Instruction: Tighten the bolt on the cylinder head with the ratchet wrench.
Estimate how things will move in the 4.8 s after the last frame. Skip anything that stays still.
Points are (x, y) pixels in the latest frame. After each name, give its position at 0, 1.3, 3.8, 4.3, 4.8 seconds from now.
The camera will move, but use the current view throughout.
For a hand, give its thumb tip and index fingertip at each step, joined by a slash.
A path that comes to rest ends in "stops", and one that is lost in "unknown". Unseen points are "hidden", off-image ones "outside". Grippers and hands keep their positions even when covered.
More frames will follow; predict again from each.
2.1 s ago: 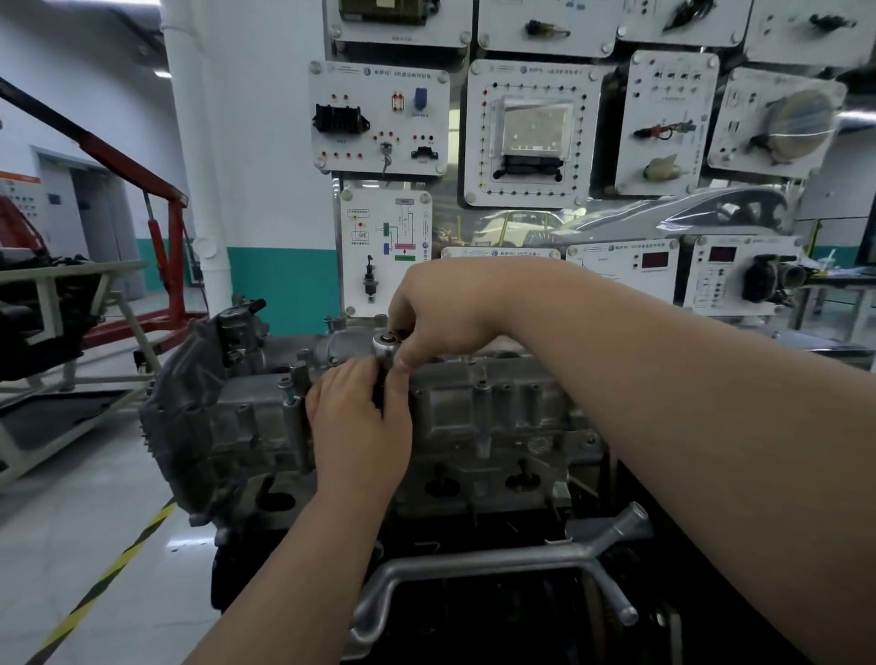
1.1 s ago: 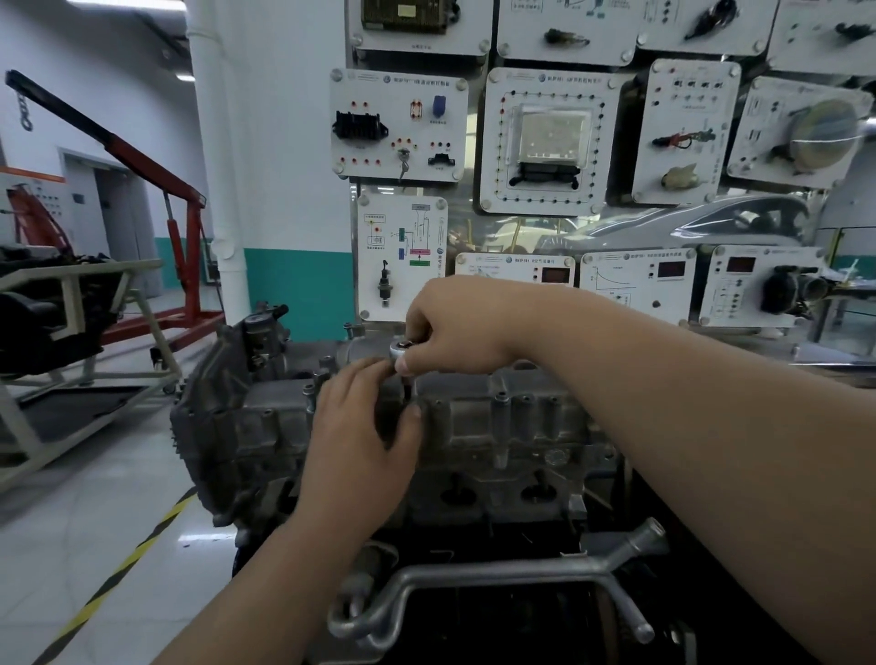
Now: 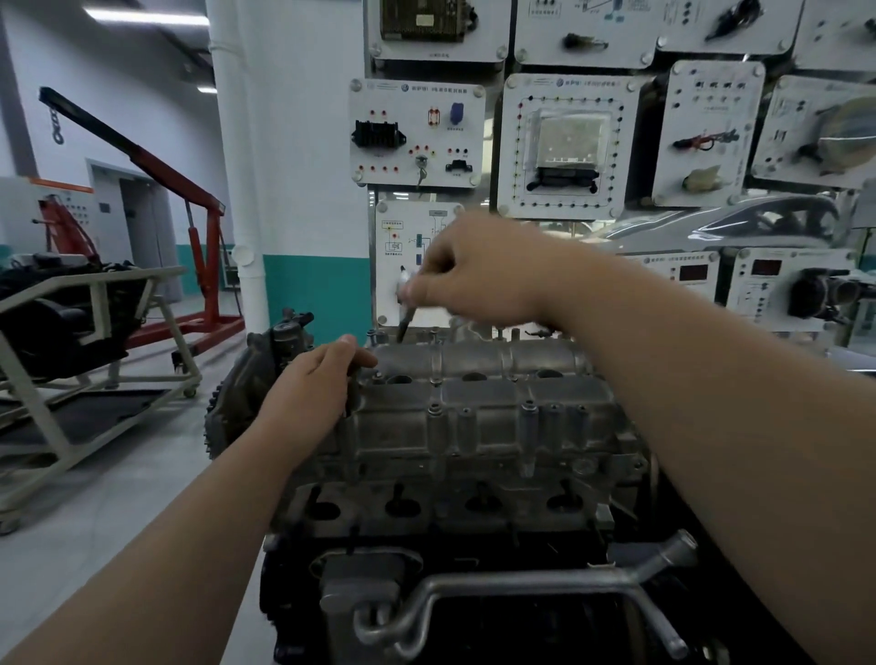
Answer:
ratchet wrench with dark green handle: (408, 304) (405, 366) (394, 341) (416, 353) (341, 387)
left hand: (345, 331)/(381, 362) (352, 373)/(346, 387) (337, 363)/(348, 358) (338, 362)/(345, 374) (344, 378)/(351, 391)
right hand: (391, 278)/(426, 304) (318, 339)/(349, 338) (295, 324)/(307, 336) (312, 348)/(317, 297) (316, 370)/(304, 296)

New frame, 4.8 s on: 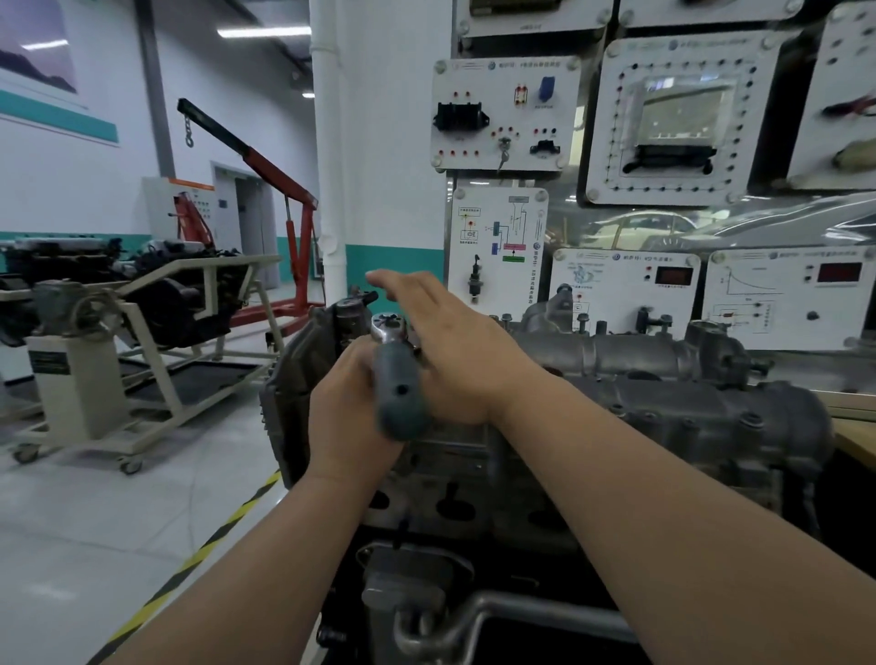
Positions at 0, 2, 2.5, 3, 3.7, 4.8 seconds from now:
ratchet wrench with dark green handle: (396, 367) (474, 367) (350, 364) (397, 327) (405, 344) (400, 330)
left hand: (400, 358)/(406, 373) (446, 298)/(396, 349) (432, 315)/(405, 313) (404, 333)/(408, 329) (430, 325)/(386, 349) (407, 342)/(402, 323)
right hand: (370, 347)/(363, 267) (406, 308)/(398, 319) (374, 358)/(380, 359) (374, 358)/(400, 363) (403, 356)/(407, 368) (370, 357)/(399, 369)

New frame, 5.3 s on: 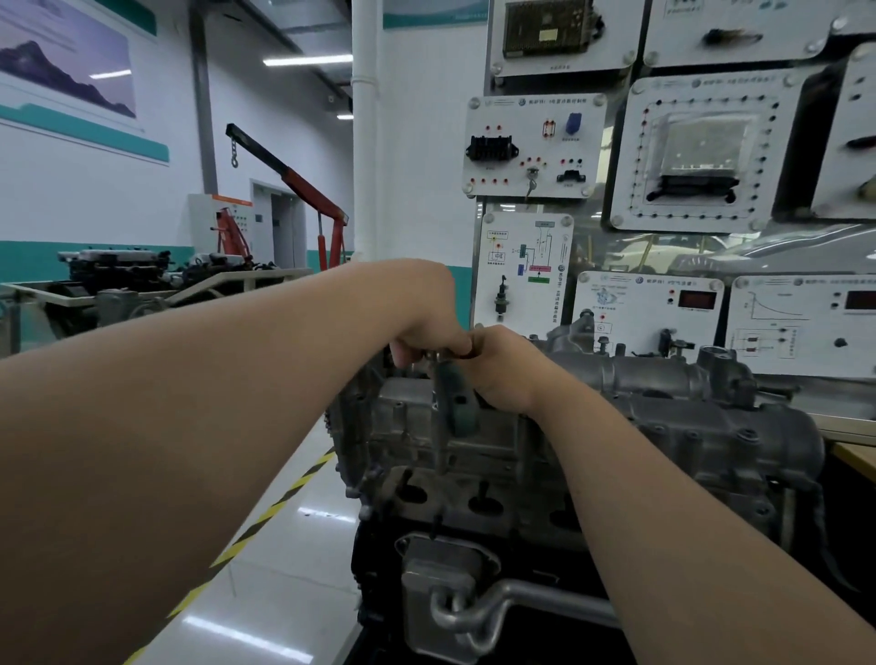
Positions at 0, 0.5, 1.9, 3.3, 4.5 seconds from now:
ratchet wrench with dark green handle: (448, 380) (386, 335) (374, 365) (426, 385) (342, 362)
left hand: (476, 341)/(432, 344) (449, 356)/(461, 330) (457, 352)/(426, 349) (470, 349)/(434, 355) (450, 347)/(419, 348)
right hand: (435, 368)/(446, 382) (422, 363)/(435, 377) (417, 373)/(431, 379) (429, 368)/(446, 381) (417, 365)/(436, 384)

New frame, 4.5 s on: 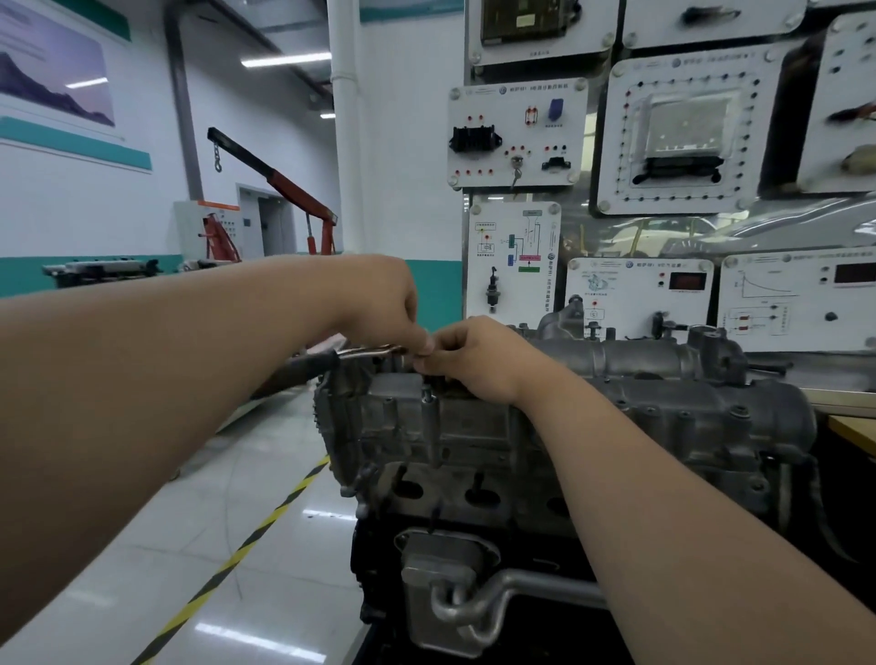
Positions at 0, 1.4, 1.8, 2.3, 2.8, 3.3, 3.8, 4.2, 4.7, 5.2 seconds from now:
ratchet wrench with dark green handle: (328, 359) (426, 339) (365, 364) (345, 361) (331, 363) (398, 382) (336, 349) (331, 362) (330, 345) (401, 383)
left hand: (438, 338)/(407, 341) (436, 345)/(426, 342) (454, 338)/(402, 345) (449, 335)/(403, 348) (443, 346)/(417, 344) (458, 331)/(407, 342) (437, 347)/(428, 345) (430, 347)/(406, 347) (422, 351)/(440, 342) (457, 336)/(415, 339)

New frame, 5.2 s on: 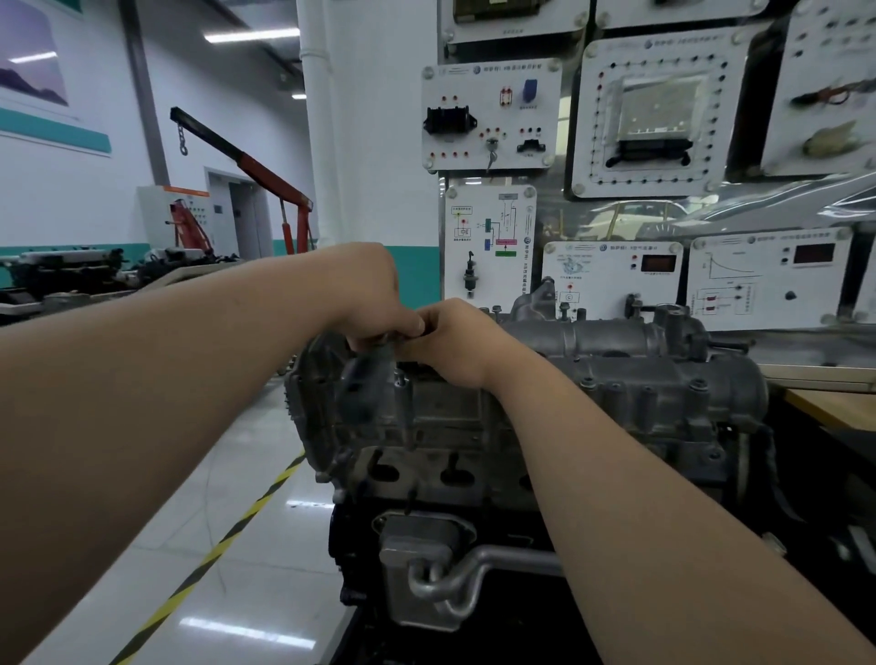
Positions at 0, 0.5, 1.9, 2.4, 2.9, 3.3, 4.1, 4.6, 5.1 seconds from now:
ratchet wrench with dark green handle: (372, 367) (299, 337) (303, 337) (367, 353) (306, 346) (360, 364) (398, 329) stops
left hand: (427, 319)/(386, 323) (411, 322)/(399, 301) (402, 332)/(395, 327) (431, 317)/(371, 329) (418, 321)/(393, 328) (426, 320)/(372, 336) (409, 321)/(368, 331) (405, 325)/(401, 324) (414, 317)/(376, 339)

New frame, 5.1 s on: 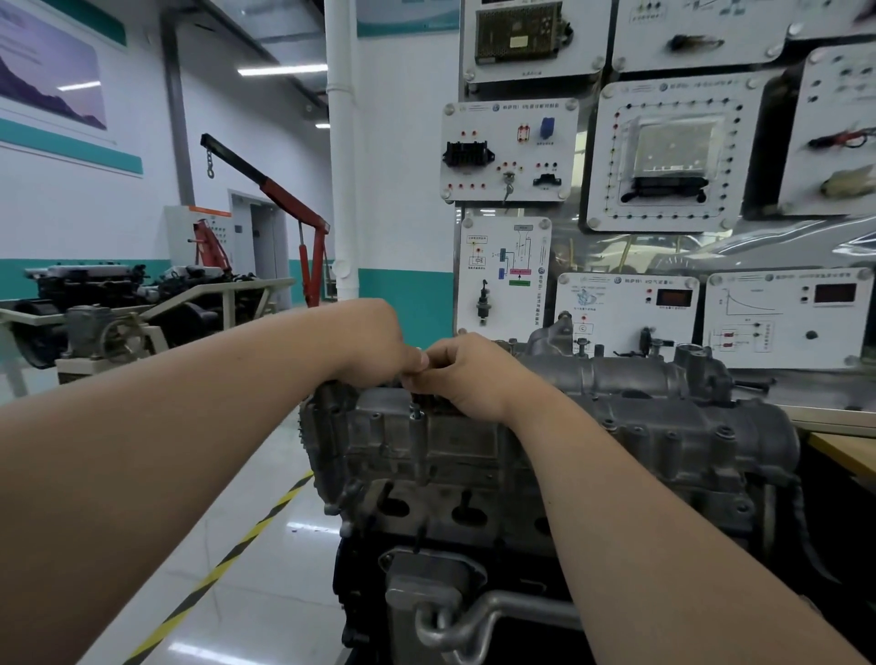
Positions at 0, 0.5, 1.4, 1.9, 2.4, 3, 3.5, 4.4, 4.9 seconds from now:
ratchet wrench with dark green handle: (418, 362) (342, 394) (370, 394) (415, 358) (361, 393) (386, 399) (324, 371) (325, 374) (343, 382)
left hand: (432, 350)/(392, 370) (435, 357)/(393, 365) (442, 353)/(386, 376) (422, 365)/(424, 353) (444, 355)/(393, 370) (450, 351)/(400, 368) (434, 358)/(410, 359) (432, 354)/(401, 370) (434, 354)/(396, 375)

